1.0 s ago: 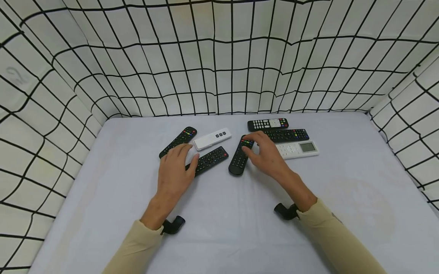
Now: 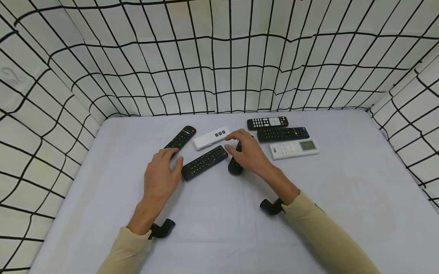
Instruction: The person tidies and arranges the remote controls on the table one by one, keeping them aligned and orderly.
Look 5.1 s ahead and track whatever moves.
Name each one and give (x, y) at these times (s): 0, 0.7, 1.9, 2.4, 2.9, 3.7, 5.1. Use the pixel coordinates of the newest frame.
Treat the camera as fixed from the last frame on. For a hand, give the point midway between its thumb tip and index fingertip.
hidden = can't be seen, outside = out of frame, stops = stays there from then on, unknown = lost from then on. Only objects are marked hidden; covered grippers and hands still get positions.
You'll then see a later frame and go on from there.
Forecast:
left hand: (172, 153) (163, 156) (151, 163) (152, 162) (154, 161) (157, 157) (155, 158)
right hand: (217, 143) (207, 142) (192, 138) (188, 134) (186, 130) (184, 126) (178, 131)

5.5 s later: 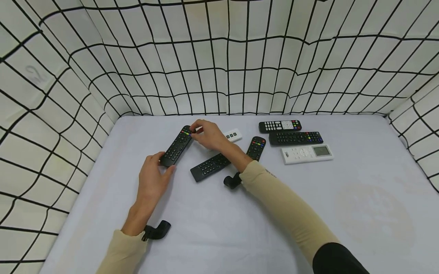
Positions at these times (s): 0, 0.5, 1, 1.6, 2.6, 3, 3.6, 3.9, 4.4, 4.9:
black rounded remote with colored buttons: (177, 146) (170, 150) (165, 153) (161, 155) stops
left hand: (161, 159) (156, 164) (151, 167) (147, 170) (146, 172) (146, 167) (169, 158) (177, 155) (185, 153) (189, 151)
right hand: (183, 132) (173, 135) (164, 137) (161, 140) (159, 143) (163, 142) (181, 133) (194, 128) (209, 124) (222, 124)

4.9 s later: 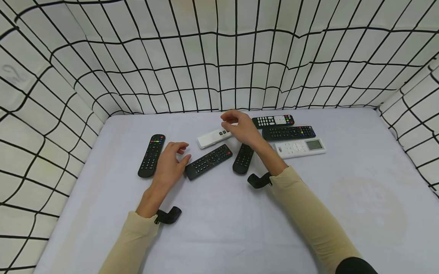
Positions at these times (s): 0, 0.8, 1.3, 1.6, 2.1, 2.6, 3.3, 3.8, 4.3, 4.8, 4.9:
small white remote with three buttons: (215, 137) (215, 137) (215, 137) (214, 137) (213, 138) (213, 136) (206, 136) (201, 138) (196, 141) (192, 143) (191, 143)
left hand: (182, 150) (189, 145) (189, 144) (191, 144) (192, 145) (192, 146) (187, 149) (184, 152) (182, 154) (179, 156) (178, 156)
right hand: (214, 121) (224, 124) (221, 127) (220, 129) (218, 130) (216, 127) (212, 123) (206, 125) (200, 127) (194, 130) (194, 130)

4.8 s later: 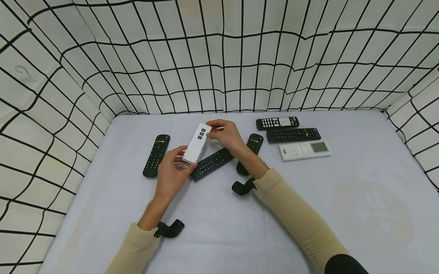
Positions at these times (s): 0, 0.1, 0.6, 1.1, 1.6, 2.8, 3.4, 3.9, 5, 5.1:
small white remote with three buttons: (197, 143) (196, 144) (192, 145) (188, 148) (184, 149) (178, 154) stops
left hand: (183, 156) (183, 156) (180, 158) (177, 161) (173, 163) (167, 167) (167, 168) (168, 166) (190, 166) (192, 167)
right hand: (199, 130) (198, 131) (194, 132) (189, 134) (185, 136) (180, 140) (181, 140) (183, 139) (211, 137) (214, 138)

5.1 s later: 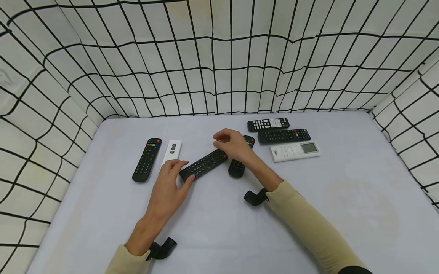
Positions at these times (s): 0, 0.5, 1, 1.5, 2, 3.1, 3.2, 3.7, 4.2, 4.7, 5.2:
black rectangular remote: (204, 165) (204, 165) (205, 164) (204, 164) (204, 160) (204, 158) (204, 158) (204, 156) (202, 154) (199, 154) (197, 154)
left hand: (183, 170) (185, 170) (184, 171) (184, 173) (186, 170) (191, 172) (192, 172) (192, 171) (191, 171) (189, 170) (186, 170)
right hand: (206, 141) (214, 142) (212, 146) (210, 149) (211, 141) (210, 142) (209, 141) (208, 137) (206, 136) (202, 135) (199, 135)

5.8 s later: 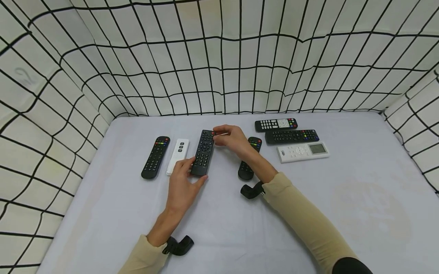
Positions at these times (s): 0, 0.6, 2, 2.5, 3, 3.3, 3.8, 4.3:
left hand: (193, 167) (192, 169) (193, 169) (203, 167) (220, 171) (224, 172) (229, 172) (230, 171)
right hand: (205, 134) (201, 136) (202, 138) (211, 137) (229, 134) (237, 134) (246, 137) (246, 142)

